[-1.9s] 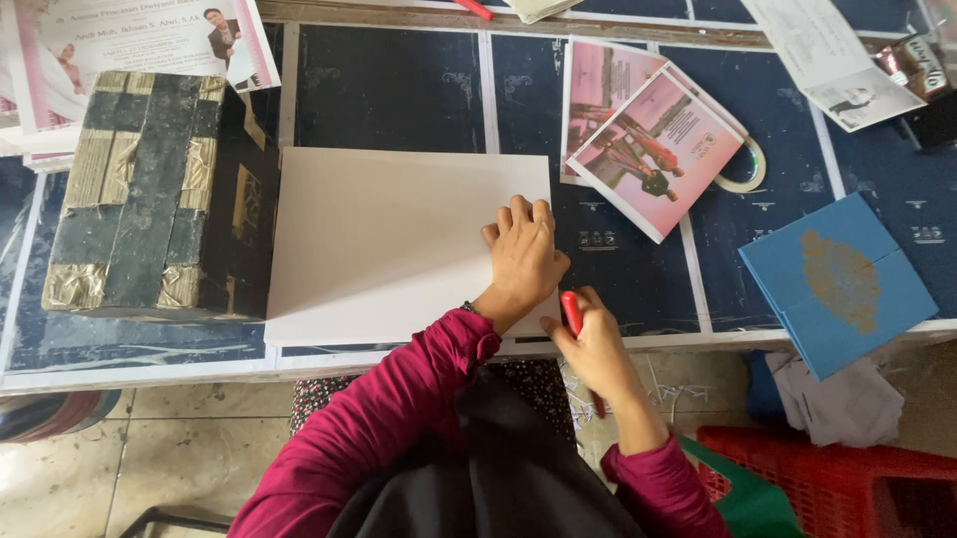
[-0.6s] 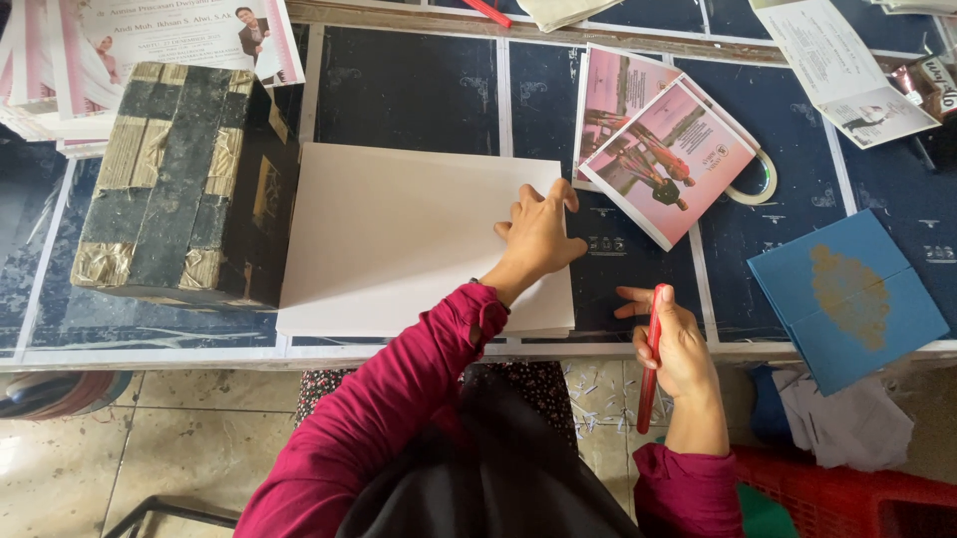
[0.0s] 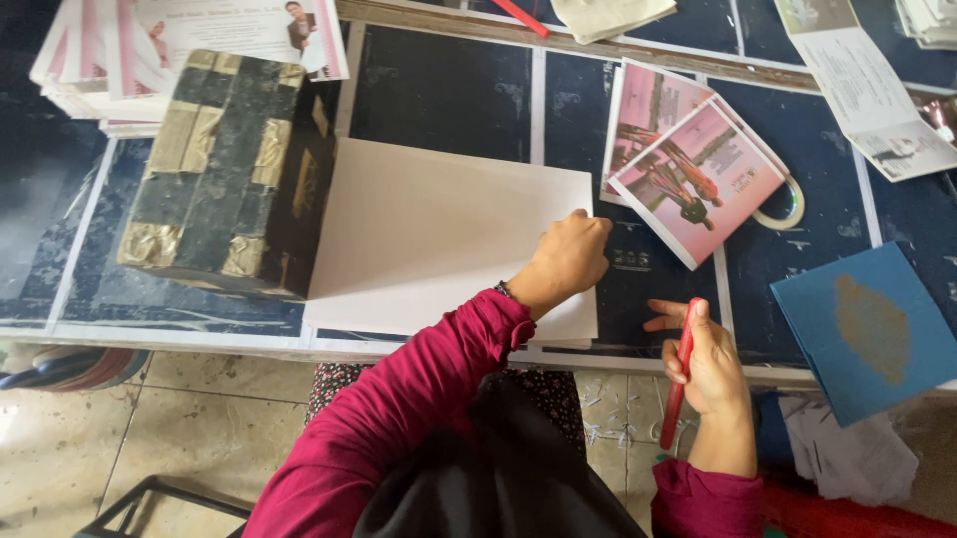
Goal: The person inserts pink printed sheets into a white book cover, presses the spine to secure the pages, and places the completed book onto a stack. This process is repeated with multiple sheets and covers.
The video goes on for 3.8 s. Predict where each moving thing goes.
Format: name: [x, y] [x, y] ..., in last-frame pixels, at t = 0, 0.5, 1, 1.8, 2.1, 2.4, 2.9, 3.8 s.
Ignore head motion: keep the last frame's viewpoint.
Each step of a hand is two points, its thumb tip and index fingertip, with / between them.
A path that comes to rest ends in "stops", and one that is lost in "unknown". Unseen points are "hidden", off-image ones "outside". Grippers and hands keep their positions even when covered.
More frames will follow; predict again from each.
red stick tool: [680, 374] [495, 274] [473, 281] [488, 334] [517, 243] [512, 240] [490, 324] [697, 309]
pink printed sheet with white back: [456, 239] [426, 222] [407, 238] [397, 240] [406, 243] [410, 241] [403, 243] [681, 144]
pink printed sheet with white back: hidden [513, 225] [513, 225] [513, 225] [513, 225] [513, 225] [513, 225] [456, 244]
left hand: [582, 252]/[600, 240] [366, 228]/[380, 207] [402, 222]/[412, 197] [424, 227]/[426, 187] [423, 239]/[423, 192] [438, 254]/[420, 193] [440, 259]/[421, 200] [589, 285]/[579, 265]
right hand: [705, 298]/[655, 304] [438, 261]/[444, 211] [403, 274]/[402, 225] [470, 317]/[421, 302] [464, 231]/[444, 225] [454, 211]/[441, 201] [475, 315]/[445, 290] [678, 245]/[677, 243]

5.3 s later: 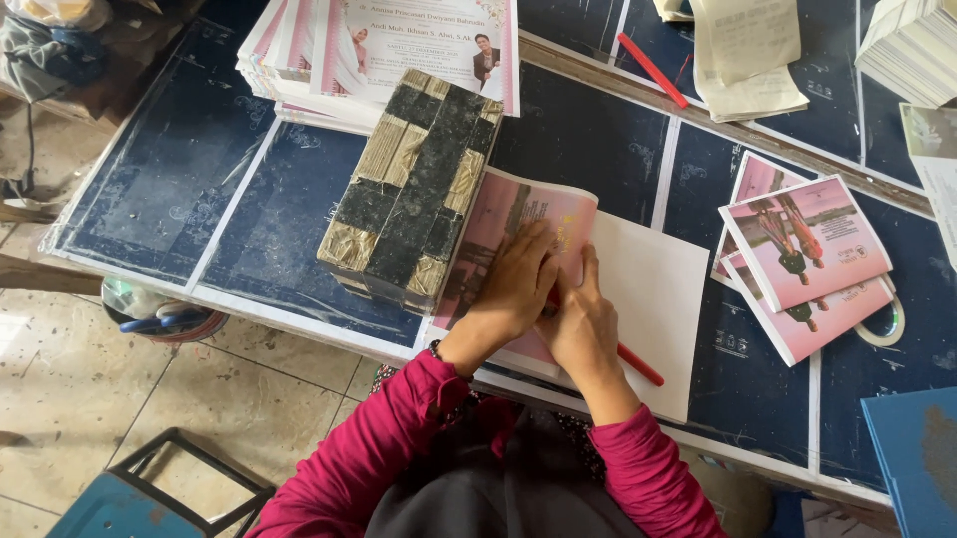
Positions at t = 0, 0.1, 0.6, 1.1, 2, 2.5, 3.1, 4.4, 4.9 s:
red stick tool: [609, 344] [611, 344] [621, 408] [632, 266] [672, 375] [696, 390] [735, 464] [606, 332] [618, 343]
pink printed sheet with white back: [516, 269] [516, 266] [514, 264] [509, 268] [603, 250] [792, 211] stops
pink printed sheet with white back: [655, 299] [655, 299] [655, 299] [655, 299] [655, 299] [655, 299] [697, 327] [526, 267] [532, 269]
left hand: [557, 263]/[555, 238] [565, 268]/[556, 241] [562, 281]/[573, 241] [550, 289]/[558, 238] [583, 281]/[594, 252] [623, 319]/[626, 310] [699, 359]/[696, 323] [525, 313]/[534, 265] [579, 279]/[570, 242]
right hand: [531, 306]/[554, 269] [548, 305]/[559, 268] [585, 373]/[546, 348] [598, 228]/[583, 211] [661, 326]/[663, 318] [673, 382]/[684, 389] [771, 383]/[725, 377] [534, 300]/[545, 260] [556, 303]/[555, 269]

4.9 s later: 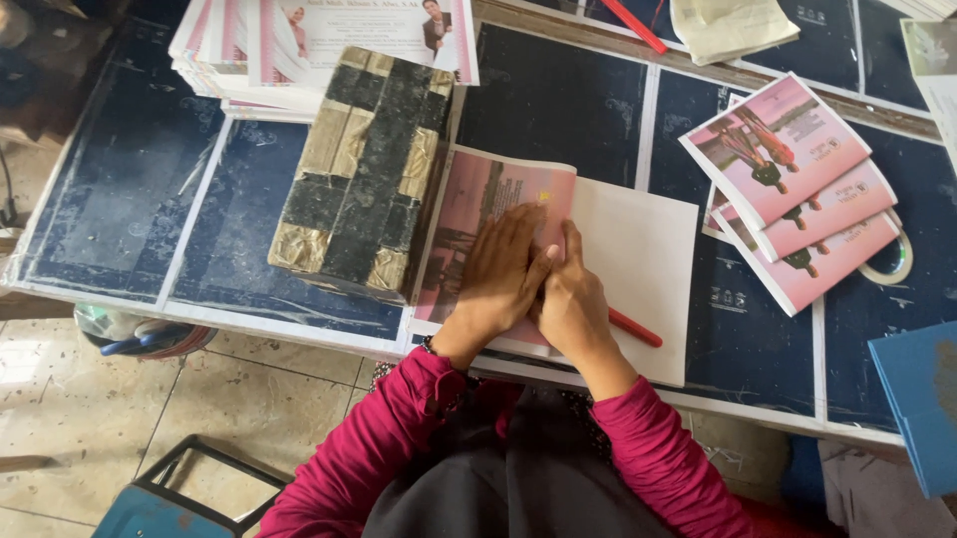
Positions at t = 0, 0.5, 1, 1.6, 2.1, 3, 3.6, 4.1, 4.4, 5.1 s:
red stick tool: [606, 314] [647, 263] [622, 346] [614, 334] [578, 366] [814, 409] [705, 310] [747, 419] [748, 417] [758, 413]
pink printed sheet with white back: [496, 251] [495, 251] [494, 251] [493, 251] [491, 250] [784, 199] stops
pink printed sheet with white back: [640, 266] [640, 266] [640, 266] [640, 266] [640, 266] [565, 272] [636, 274] [555, 267] [568, 269] [557, 265]
left hand: [556, 254]/[545, 215] [569, 282]/[564, 225] [536, 263]/[543, 220] [527, 261]/[537, 217] [519, 255]/[522, 223] [687, 321]/[691, 297] [608, 268]/[630, 251] [690, 324]/[694, 296] [686, 320]/[695, 307] [683, 297]/[699, 288]
right hand: [538, 279]/[534, 244] [645, 273]/[639, 243] [580, 334]/[546, 320] [565, 314]/[548, 317] [541, 321]/[570, 291] [820, 336]/[810, 333] [674, 303]/[679, 290] [732, 363]/[725, 352] [733, 363]/[727, 355] [734, 354]/[730, 346]

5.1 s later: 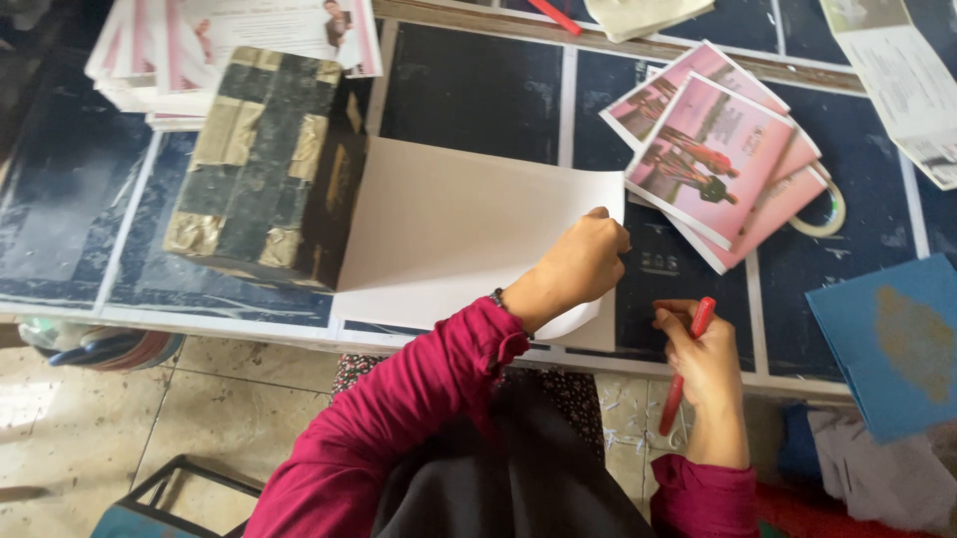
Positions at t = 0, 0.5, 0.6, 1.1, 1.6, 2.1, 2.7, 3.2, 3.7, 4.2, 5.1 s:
red stick tool: [685, 366] [493, 258] [501, 277] [515, 294] [541, 320] [540, 215] [532, 329] [552, 231] [532, 287] [627, 291] [688, 369]
pink printed sheet with white back: [478, 239] [446, 221] [435, 223] [433, 238] [433, 241] [436, 240] [434, 235] [433, 239] [434, 235] [569, 169] [763, 113]
pink printed sheet with white back: hidden [535, 224] [535, 224] [535, 224] [535, 224] [535, 224] [535, 224] [535, 224] [535, 224] [535, 224] [474, 243]
left hand: [606, 260]/[622, 250] [371, 243]/[383, 214] [383, 260]/[379, 228] [448, 227]/[447, 192] [461, 240]/[463, 197] [462, 259]/[451, 193] [465, 271]/[450, 199] [465, 269]/[449, 201] [473, 251]/[450, 203] [464, 214]/[459, 196] [611, 286]/[612, 262]
right hand: [658, 311]/[656, 304] [455, 255]/[463, 205] [425, 256]/[441, 209] [452, 266]/[455, 236] [499, 296]/[477, 276] [499, 198]/[479, 189] [488, 314]/[471, 314] [510, 203]/[487, 190] [493, 254]/[510, 250] [610, 246]/[617, 234] [690, 302]/[683, 301]

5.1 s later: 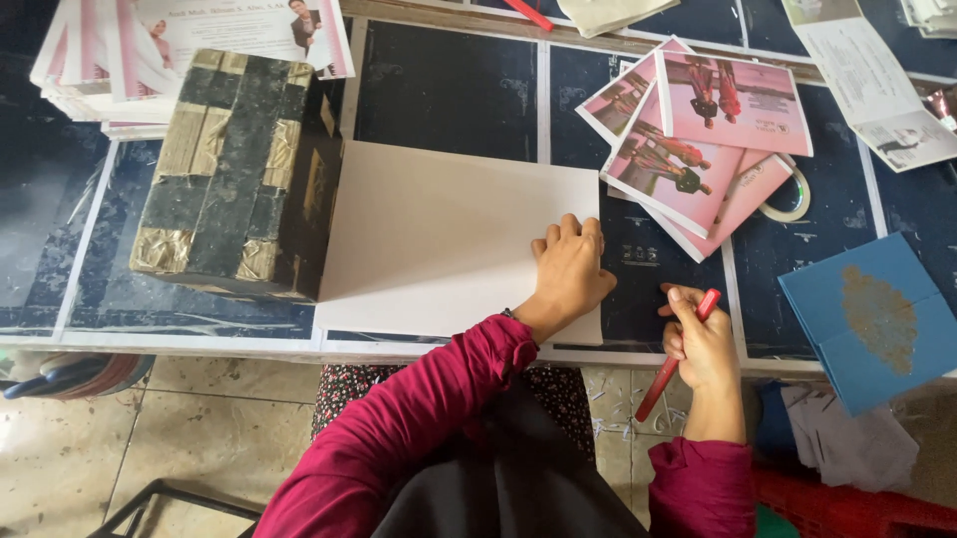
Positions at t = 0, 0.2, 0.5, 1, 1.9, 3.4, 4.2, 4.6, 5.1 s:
red stick tool: [674, 356] [673, 355] [674, 355] [675, 356] [455, 240] [523, 201] [506, 319] [522, 308] [794, 289]
pink printed sheet with white back: [461, 242] [461, 243] [464, 241] [468, 238] [409, 222] [413, 243] [408, 241] [434, 220] [724, 141]
pink printed sheet with white back: hidden hidden hidden hidden [457, 223] [457, 223] [457, 223] [457, 223] [483, 251]
left hand: [597, 279]/[597, 254] [600, 282]/[600, 245] [605, 275]/[602, 235] [603, 262]/[608, 255] [356, 260]/[354, 217] [448, 278]/[430, 196] [460, 262]/[430, 203] [430, 214]/[428, 184] [609, 276]/[600, 251]
right hand: [674, 290]/[666, 289] [669, 291]/[663, 289] [672, 292]/[664, 289] [674, 295]/[665, 289] [415, 256]/[428, 202] [492, 188]/[462, 174] [476, 291]/[479, 280] [492, 267]/[499, 264] [835, 232]/[798, 235]

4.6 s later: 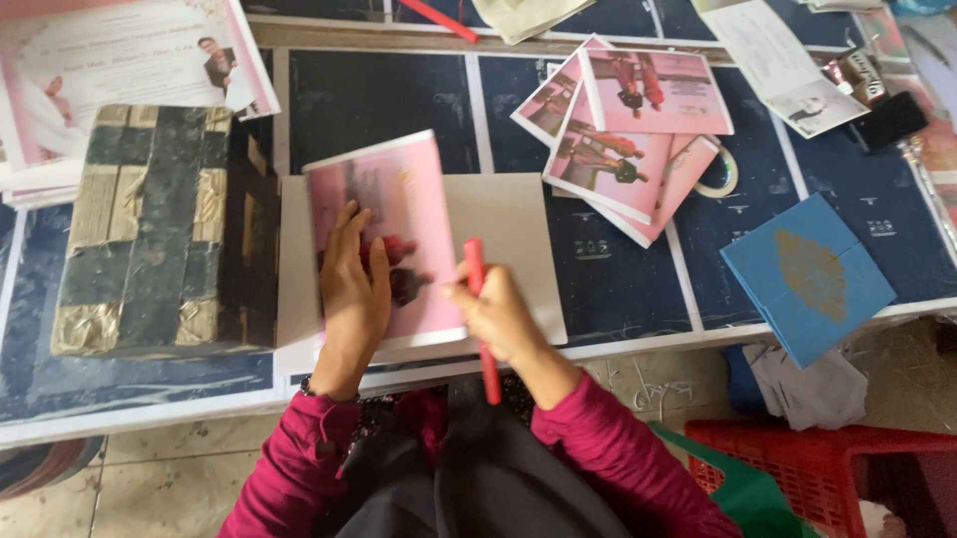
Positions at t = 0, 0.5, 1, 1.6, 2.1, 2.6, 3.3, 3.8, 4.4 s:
red stick tool: [483, 321] [729, 264] [691, 277] [663, 308] [596, 297] [379, 273] [416, 289] [398, 277] [478, 332]
pink printed sheet with white back: [384, 244] [650, 129] stops
pink printed sheet with white back: [505, 239] [417, 275] [423, 276] [418, 279] [465, 249] [328, 263] [338, 271] stops
left hand: [375, 243]/[370, 212] [563, 275]/[550, 252] [549, 276]/[548, 250] [551, 275]/[549, 250] [450, 252]/[471, 206] [307, 306]/[312, 247] [357, 266]/[350, 210] [373, 272]/[344, 214] [393, 278]/[387, 231]
right hand: [447, 285]/[454, 280] [756, 208]/[725, 214] [708, 243]/[667, 249] [685, 266]/[642, 281] [564, 277]/[565, 268] [360, 299]/[371, 247] [375, 300]/[379, 254] [395, 302]/[384, 250] [454, 321]/[416, 303]

